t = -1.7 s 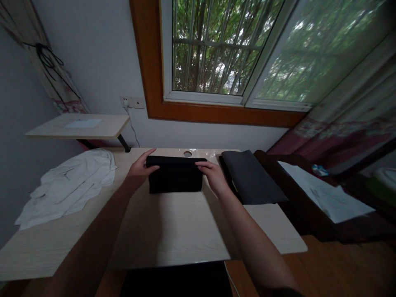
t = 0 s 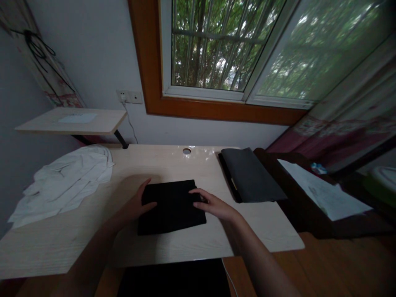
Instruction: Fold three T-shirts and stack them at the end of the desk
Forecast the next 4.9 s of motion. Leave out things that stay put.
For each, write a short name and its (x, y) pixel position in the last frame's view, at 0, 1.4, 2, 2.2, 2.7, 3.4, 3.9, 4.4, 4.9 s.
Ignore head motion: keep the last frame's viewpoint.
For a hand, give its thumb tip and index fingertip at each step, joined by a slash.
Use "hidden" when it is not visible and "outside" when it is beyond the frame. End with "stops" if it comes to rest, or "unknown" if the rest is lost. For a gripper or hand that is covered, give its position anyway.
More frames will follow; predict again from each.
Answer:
black T-shirt: (171, 207) (174, 204) (172, 202) (174, 201) (173, 201) (173, 200) (171, 198) (178, 205) (177, 199)
left hand: (155, 203)/(150, 179) (153, 189)/(152, 180) (155, 188)/(159, 180) (169, 202)/(173, 191) (159, 196)/(160, 183) (160, 223)/(169, 211) (146, 221)/(159, 209) (144, 211)/(148, 201) (151, 182)/(151, 178)
right hand: (196, 205)/(190, 195) (195, 188)/(192, 184) (194, 190)/(188, 179) (181, 197)/(176, 185) (187, 195)/(185, 180) (199, 221)/(193, 210) (202, 216)/(195, 211) (214, 200)/(209, 198) (204, 174)/(204, 171)

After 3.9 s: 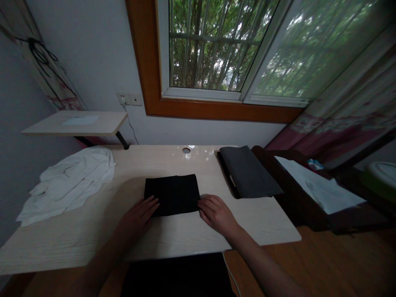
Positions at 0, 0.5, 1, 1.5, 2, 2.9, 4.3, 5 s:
black T-shirt: (172, 195) (178, 201) (178, 195) (177, 192) stops
left hand: (149, 217)/(160, 205) (146, 207)/(150, 198) (152, 180)/(152, 176) (171, 194)/(174, 183) (167, 210)/(172, 194) (161, 209)/(166, 208) (169, 194)/(171, 181) (158, 194)/(158, 180)
right hand: (202, 211)/(195, 206) (213, 195)/(208, 193) (203, 171)/(203, 169) (182, 186)/(179, 176) (193, 201)/(190, 188) (195, 209)/(192, 207) (179, 192)/(179, 177) (198, 193)/(197, 181)

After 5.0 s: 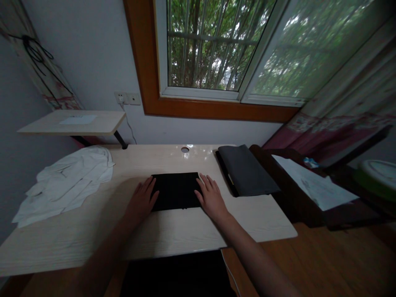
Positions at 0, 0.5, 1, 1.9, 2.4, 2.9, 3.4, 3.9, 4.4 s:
black T-shirt: (176, 191) (175, 191) (173, 191) (177, 194) (177, 194) (179, 200) (178, 198) (172, 196) (172, 197)
left hand: (157, 193)/(157, 180) (154, 194)/(157, 193) (156, 206)/(159, 211) (153, 196)/(158, 189) (157, 192)/(155, 181) (168, 189)/(159, 174) (171, 186)/(160, 168) (165, 185)/(154, 167) (161, 187)/(154, 169)
right hand: (196, 192)/(196, 180) (194, 203)/(191, 201) (193, 186)/(192, 180) (194, 188)/(195, 180) (194, 191)/(194, 184) (195, 192)/(193, 185) (195, 193)/(192, 185) (192, 189)/(192, 182) (185, 189)/(178, 191)

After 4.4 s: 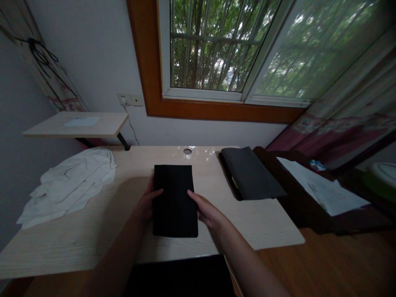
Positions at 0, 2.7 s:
black T-shirt: (174, 200) (246, 166)
left hand: (164, 190)/(156, 171) (169, 191)/(171, 180)
right hand: (188, 192)/(181, 195) (263, 162)/(260, 154)

